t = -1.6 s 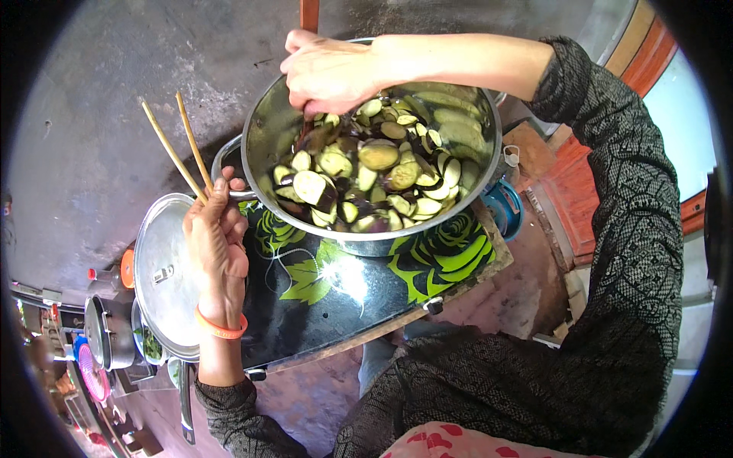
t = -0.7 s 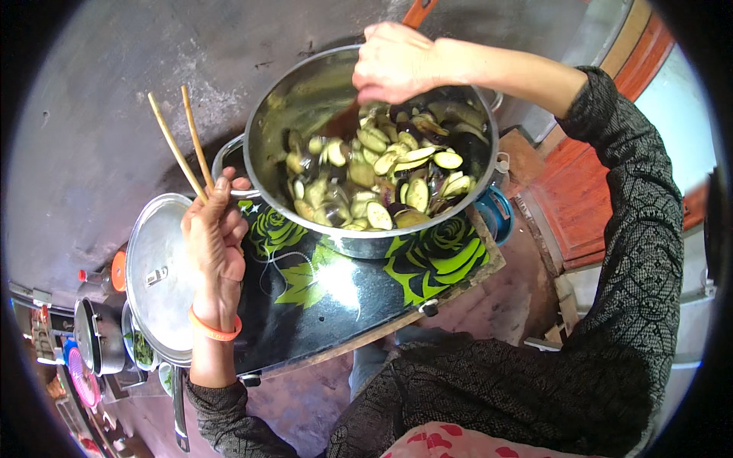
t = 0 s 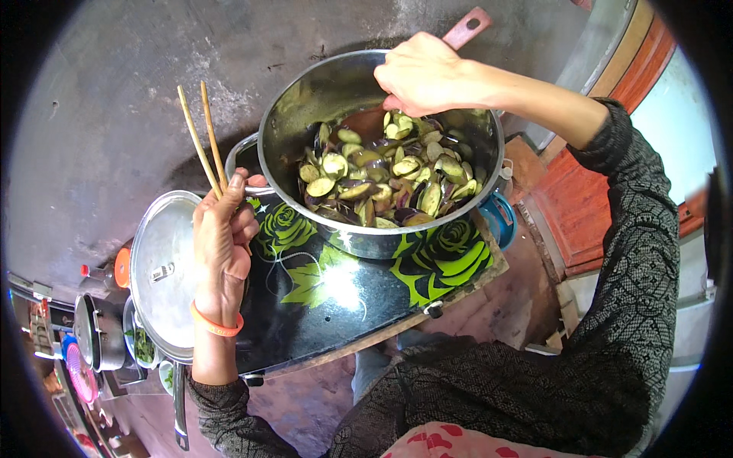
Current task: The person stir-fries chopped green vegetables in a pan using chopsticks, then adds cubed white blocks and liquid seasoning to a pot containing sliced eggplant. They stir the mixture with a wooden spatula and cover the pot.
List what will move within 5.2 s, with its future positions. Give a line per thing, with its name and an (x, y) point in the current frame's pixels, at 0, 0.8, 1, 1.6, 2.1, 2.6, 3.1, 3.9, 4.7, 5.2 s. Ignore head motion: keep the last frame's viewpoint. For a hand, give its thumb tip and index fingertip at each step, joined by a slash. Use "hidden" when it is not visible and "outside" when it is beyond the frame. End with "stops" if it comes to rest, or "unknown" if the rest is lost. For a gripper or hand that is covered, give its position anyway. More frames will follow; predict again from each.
wooden spatula: (376, 117) (452, 167) (424, 187) (355, 74) (385, 143) (398, 98) (431, 186) (451, 121) (423, 139) (347, 79)
right hand: (397, 99)/(414, 80) (462, 172)/(472, 151) (432, 186)/(457, 178) (386, 67)/(394, 63) (398, 128)/(398, 98) (406, 88)/(412, 77) (448, 174)/(453, 147) (452, 107)/(458, 99) (434, 135)/(451, 130) (356, 70)/(361, 71)

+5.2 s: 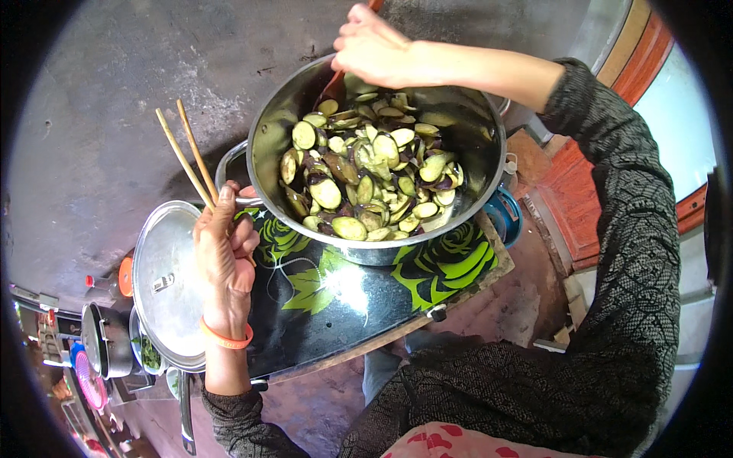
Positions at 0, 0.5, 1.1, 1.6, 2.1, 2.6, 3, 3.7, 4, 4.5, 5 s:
wooden spatula: (338, 80) (348, 145) (367, 117) (429, 161) (445, 135) (414, 150) (452, 114) stops
pair of wooden chopsticks: (195, 163) (190, 163) (186, 175) (146, 286) (155, 291) (164, 302) stops
clear plastic bag: hidden hidden hidden hidden hidden hidden (158, 356) (183, 321) (170, 342) (172, 427) outside
left hand: (224, 189)/(236, 184) (220, 187)/(232, 185) (195, 218)/(208, 213) (154, 330)/(139, 309) (173, 330)/(157, 313) (162, 325)/(156, 312) (138, 339)/(142, 323) (168, 319)/(163, 311) (147, 326)/(144, 324) (150, 431)/(144, 422) outside
right hand: (348, 69)/(354, 70) (354, 138)/(364, 122) (388, 106)/(399, 96) (441, 139)/(448, 130) (462, 119)/(471, 107) (379, 167)/(359, 147) (172, 353)/(148, 350) (179, 363)/(156, 357) (190, 372)/(165, 364) (240, 457)/(222, 452) outside

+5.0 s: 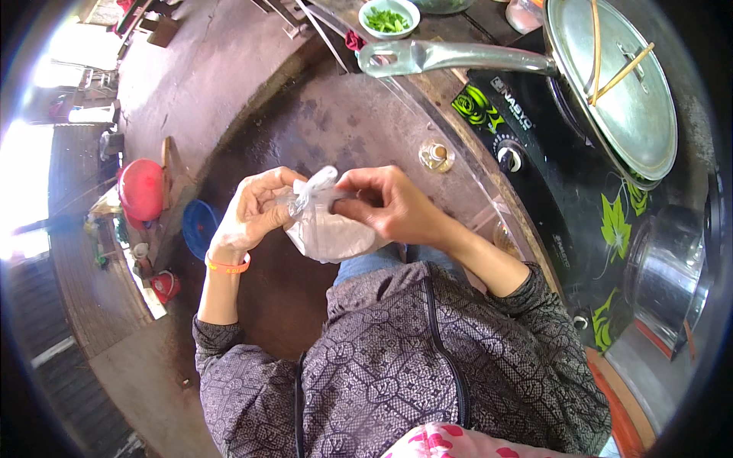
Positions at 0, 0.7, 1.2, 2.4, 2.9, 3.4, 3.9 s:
clear plastic bag: (328, 223) (337, 208) (306, 134) (455, 18) (476, 11) (464, 2) (472, 28)
white tofu block: hidden hidden hidden hidden hidden (475, 9) (485, 43)
left hand: (300, 212)/(304, 190) (305, 196)/(314, 196) (294, 111)/(345, 109) (429, 20)/(440, 22) (466, 54)/(484, 41) (437, 36)/(443, 34) (441, 38)/(452, 27)
right hand: (338, 208)/(332, 202) (349, 221)/(331, 196) (286, 120)/(278, 104) outside outside outside (503, 32)/(506, 25)

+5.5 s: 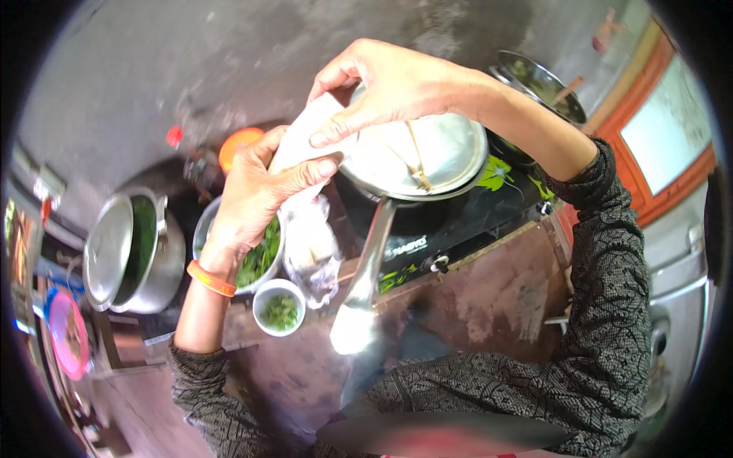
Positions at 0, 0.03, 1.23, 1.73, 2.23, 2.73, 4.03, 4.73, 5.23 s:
clear plastic bag: (310, 250) (310, 250) hidden hidden hidden hidden (322, 255) (334, 265) (324, 262)
white tofu block: (307, 140) (325, 126) (556, 67) (532, 55) (532, 60) (533, 47) hidden hidden hidden
white tofu block: hidden hidden hidden hidden hidden hidden (322, 251) (314, 249) (307, 247)
left hand: (336, 170)/(327, 140) (353, 151)/(342, 124) (566, 67)/(552, 62) (544, 64)/(525, 53) (539, 65)/(525, 55) (544, 49)/(530, 41) (324, 283)/(303, 274) (345, 297)/(340, 289) (335, 289)/(323, 283)
right hand: (327, 146)/(321, 121) (345, 128)/(338, 107) (568, 64)/(549, 59) (542, 62)/(531, 50) (538, 61)/(529, 53) (548, 60)/(525, 45) (312, 246)/(300, 254) (321, 248)/(306, 250) (316, 240)/(299, 238)

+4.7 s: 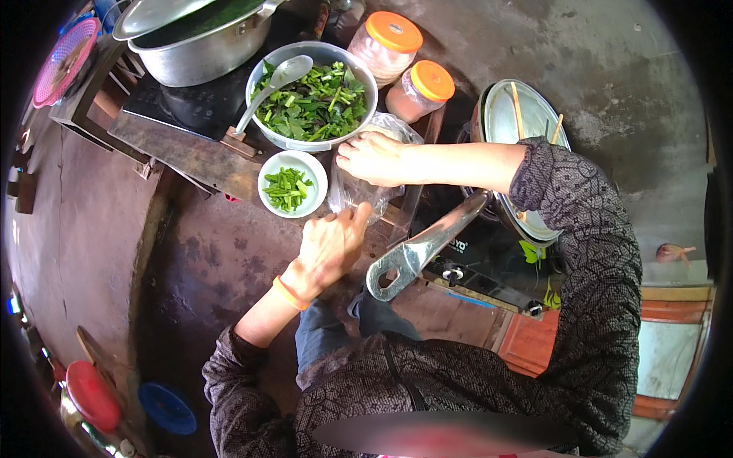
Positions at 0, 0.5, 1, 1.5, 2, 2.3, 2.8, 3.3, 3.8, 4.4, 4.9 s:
clear plastic bag: (364, 192) (364, 183) (379, 163) stops
white tofu block: (372, 164) (372, 157) (455, 94) (630, 186) (622, 210) (620, 213) (621, 212) (620, 197) (628, 199) (633, 205) (622, 213)
left hand: (354, 228)/(358, 218) (354, 214)/(347, 199) (454, 140)/(433, 77) (631, 197)/(625, 176) (629, 227)/(628, 214) (623, 225)/(620, 210) (622, 219)/(618, 203) (630, 211)/(622, 197) (633, 207)/(627, 195) (640, 208)/(634, 201) (629, 219)/(628, 199)
right hand: (365, 169)/(352, 158) (385, 159)/(371, 143) (490, 97)/(470, 72) (647, 198)/(635, 175) (623, 238)/(621, 227) (616, 239)/(612, 227) (626, 219)/(625, 201) (623, 210)/(626, 199) (626, 207)/(624, 195) (632, 214)/(627, 198) (622, 222)/(622, 208)

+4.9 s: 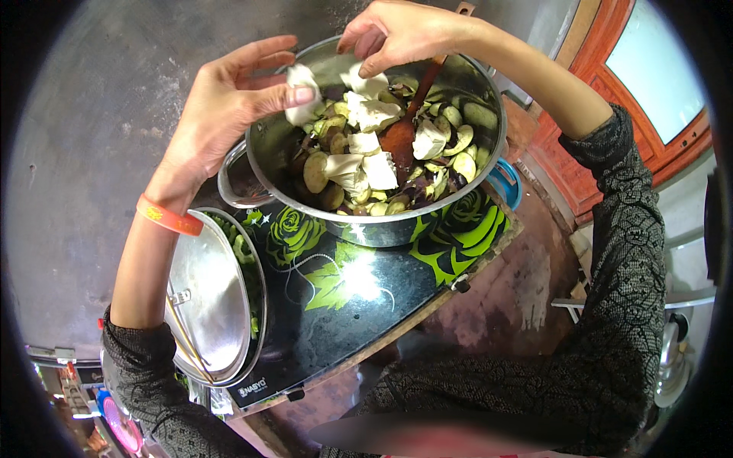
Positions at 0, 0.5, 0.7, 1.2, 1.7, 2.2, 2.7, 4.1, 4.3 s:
clear plastic bag: (206, 379) (206, 379) (206, 379) (214, 364) (219, 354) (202, 378) (227, 448) hidden hidden
white tofu block: (208, 368) (208, 368) (208, 368) (208, 369) (208, 369) (209, 369) (236, 445) outside outside
left hand: (304, 86)/(293, 54) (61, 318)/(66, 296) (109, 395)/(116, 384) (216, 372)/(213, 363) (240, 343)/(227, 342) (231, 370)/(208, 374) (248, 441)/(231, 439) outside outside
right hand: (362, 63)/(344, 46) (224, 172)/(225, 157) (128, 311)/(129, 293) (201, 360)/(188, 344) (199, 344)/(197, 339) (186, 378)/(186, 377) (204, 457)/(201, 452) unknown

